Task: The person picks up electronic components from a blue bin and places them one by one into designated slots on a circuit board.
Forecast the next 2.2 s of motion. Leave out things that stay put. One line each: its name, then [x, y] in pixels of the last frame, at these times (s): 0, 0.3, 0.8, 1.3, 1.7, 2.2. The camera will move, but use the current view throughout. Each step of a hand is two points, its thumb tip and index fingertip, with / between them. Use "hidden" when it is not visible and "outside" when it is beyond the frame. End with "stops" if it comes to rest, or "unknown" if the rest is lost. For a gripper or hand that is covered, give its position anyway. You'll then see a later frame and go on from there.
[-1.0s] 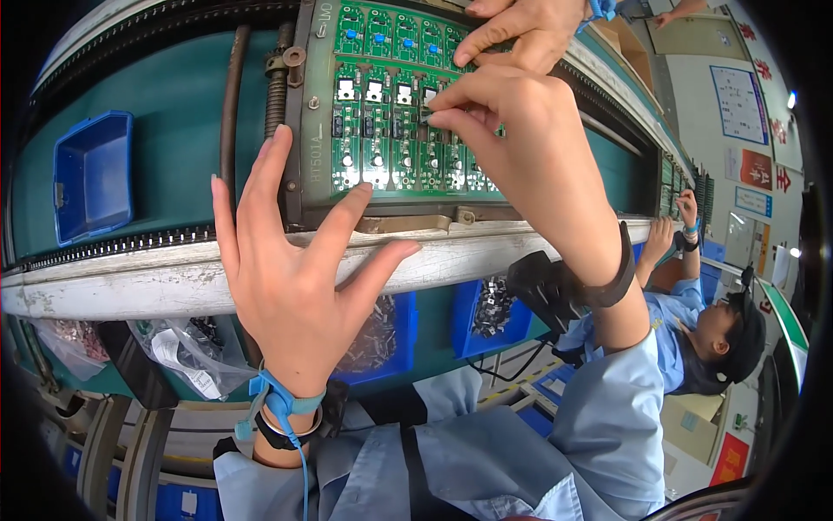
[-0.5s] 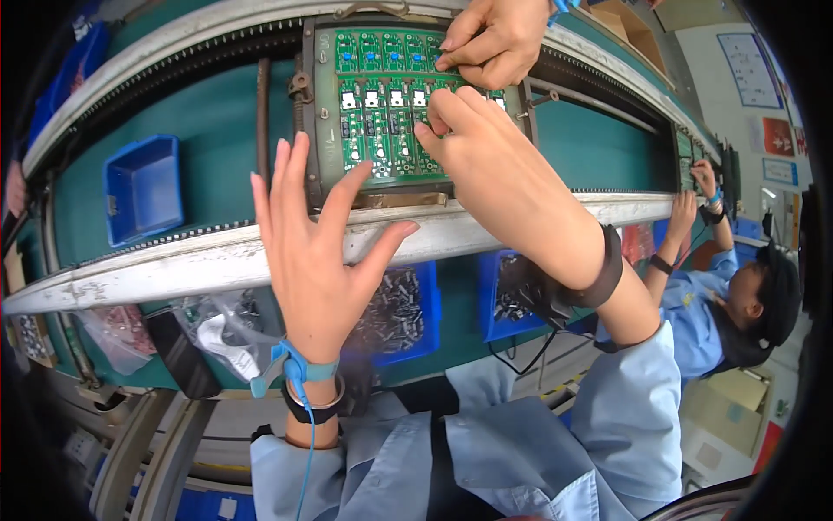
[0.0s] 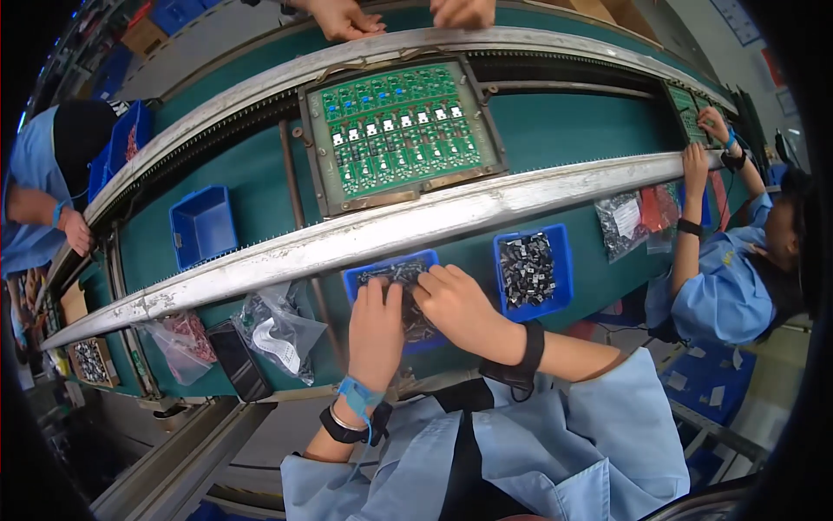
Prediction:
small black cylindrical capacitor: hidden hidden [424, 290] [476, 187] [477, 125] [449, 127]
left hand: [399, 310]/[398, 289] [398, 298]/[396, 287] [388, 284]/[390, 315] [351, 236]/[369, 260] [339, 201]/[349, 203] [365, 196]/[362, 183]
right hand: [428, 304]/[426, 297] [424, 300]/[428, 299] [443, 288]/[439, 285] [485, 186]/[474, 189] [481, 127]/[474, 122] [456, 128]/[446, 122]

